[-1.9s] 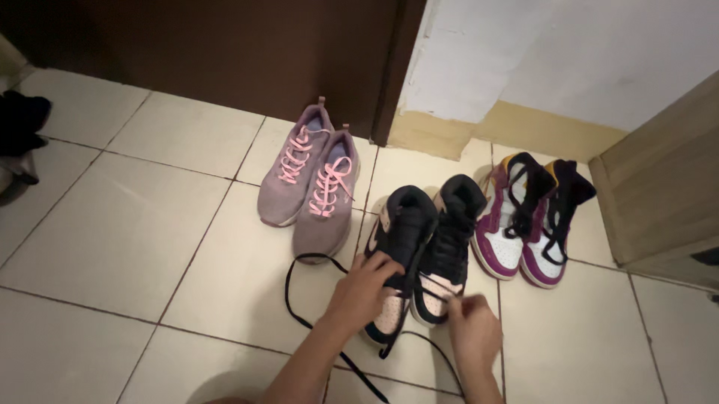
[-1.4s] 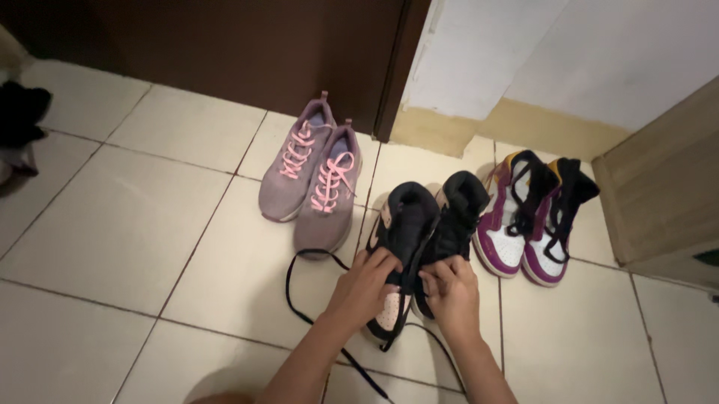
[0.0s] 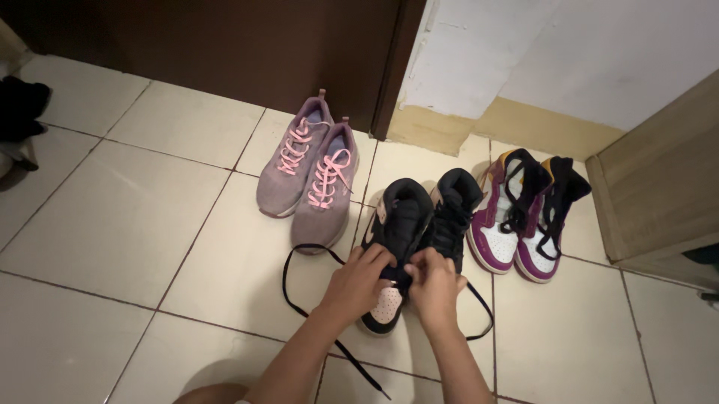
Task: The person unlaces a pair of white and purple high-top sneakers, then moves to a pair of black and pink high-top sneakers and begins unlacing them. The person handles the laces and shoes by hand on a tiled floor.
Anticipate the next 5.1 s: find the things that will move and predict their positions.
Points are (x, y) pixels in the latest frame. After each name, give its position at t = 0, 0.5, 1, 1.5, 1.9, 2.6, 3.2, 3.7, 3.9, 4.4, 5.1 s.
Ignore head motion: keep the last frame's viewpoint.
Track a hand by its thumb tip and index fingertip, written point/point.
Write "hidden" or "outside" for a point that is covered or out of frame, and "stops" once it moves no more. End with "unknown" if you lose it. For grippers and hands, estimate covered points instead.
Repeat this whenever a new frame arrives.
black shoelace: (402, 281) (408, 282) (403, 283) (401, 282) (402, 289) (392, 286) (387, 287) (391, 289) (392, 286) (396, 285) (398, 300)
left hand: (388, 286)/(391, 265) (388, 288)/(392, 267) (385, 288)/(392, 266) (379, 269)/(368, 246) (374, 258)/(367, 259) (378, 289)/(373, 236) (374, 292)/(382, 233) (375, 293)/(381, 233) (375, 294)/(377, 232) (371, 284)/(369, 231) (370, 284)/(367, 238)
right hand: (412, 270)/(416, 265) (441, 282)/(440, 270) (426, 270)/(420, 263) (402, 282)/(421, 267) (429, 304)/(420, 300) (390, 271)/(393, 266) (383, 280)/(383, 276) (380, 298)/(381, 291) (384, 286)/(386, 280) (377, 297)/(379, 305) (375, 375)/(378, 361)

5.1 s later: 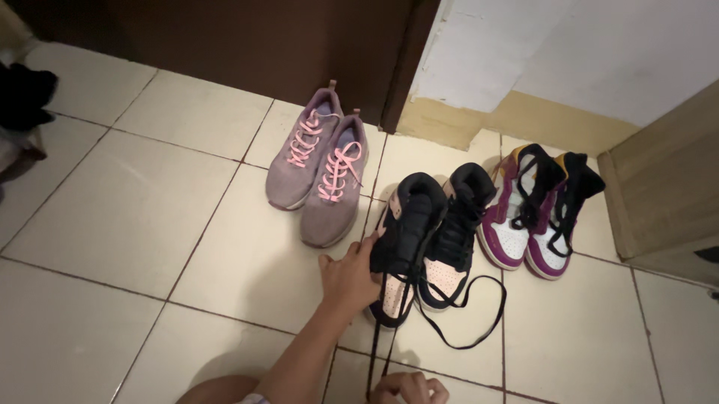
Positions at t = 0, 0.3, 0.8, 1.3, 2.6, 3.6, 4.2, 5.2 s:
black shoelace: (402, 294) (403, 287) (405, 289) (400, 283) (403, 287) (405, 290) (414, 277) (403, 285)
left hand: (376, 278)/(373, 232) (376, 283)/(371, 234) (381, 282)/(376, 234) (377, 280)/(374, 235) (361, 230)/(368, 235) (364, 242)/(367, 255) (318, 236)/(303, 221) (398, 274)/(404, 269)
right hand: (379, 368)/(382, 354) (392, 299)/(396, 296) (381, 316)/(384, 319) (383, 274)/(391, 279) (422, 261)/(424, 244) (397, 289)/(409, 292) (632, 354)/(613, 369) (417, 264)/(421, 269)

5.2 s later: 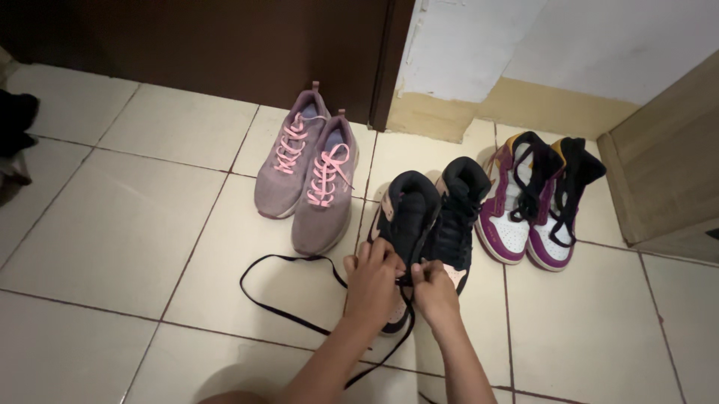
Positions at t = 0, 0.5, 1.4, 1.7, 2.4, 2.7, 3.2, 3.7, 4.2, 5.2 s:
left hand: (395, 276)/(401, 271) (387, 284)/(402, 266) (387, 281)/(400, 271) (392, 281)/(401, 272) (393, 279)/(397, 271) (393, 273)/(397, 268) (389, 270)/(379, 237) (387, 276)/(367, 262) stops
right hand: (416, 264)/(421, 268) (422, 270)/(428, 274) (420, 271)/(426, 265) (419, 276)/(429, 277) (436, 281)/(446, 281) (425, 274)/(431, 273) (419, 278)/(426, 272) (455, 282)/(467, 267) (493, 286)/(500, 287) (433, 280)/(438, 268)

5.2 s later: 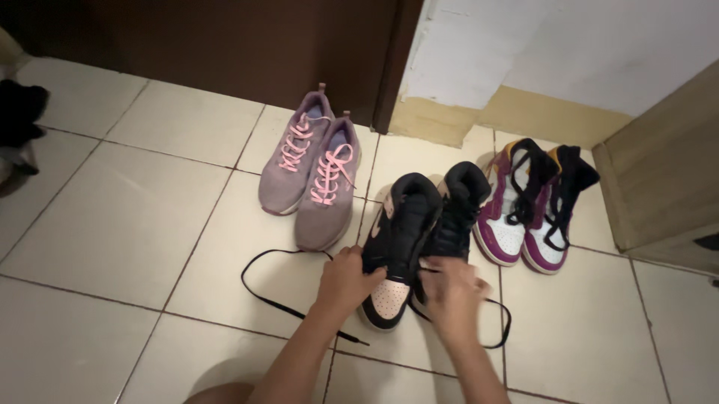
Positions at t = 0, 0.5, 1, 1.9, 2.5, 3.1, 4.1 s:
black shoelace: (404, 278) (403, 280) (402, 279) (399, 298) (406, 280) (416, 282) (414, 292)
left hand: (383, 271)/(361, 260) (383, 270)/(359, 260) (381, 270)/(359, 260) (381, 287)/(372, 291) (375, 278)/(353, 234) (367, 278)/(363, 235) (375, 293)/(367, 297)
right hand: (428, 276)/(432, 265) (447, 292)/(436, 274) (419, 275)/(421, 271) (453, 257)/(450, 276) (385, 267)/(387, 264) (377, 280)/(373, 277) (393, 280)/(375, 282)

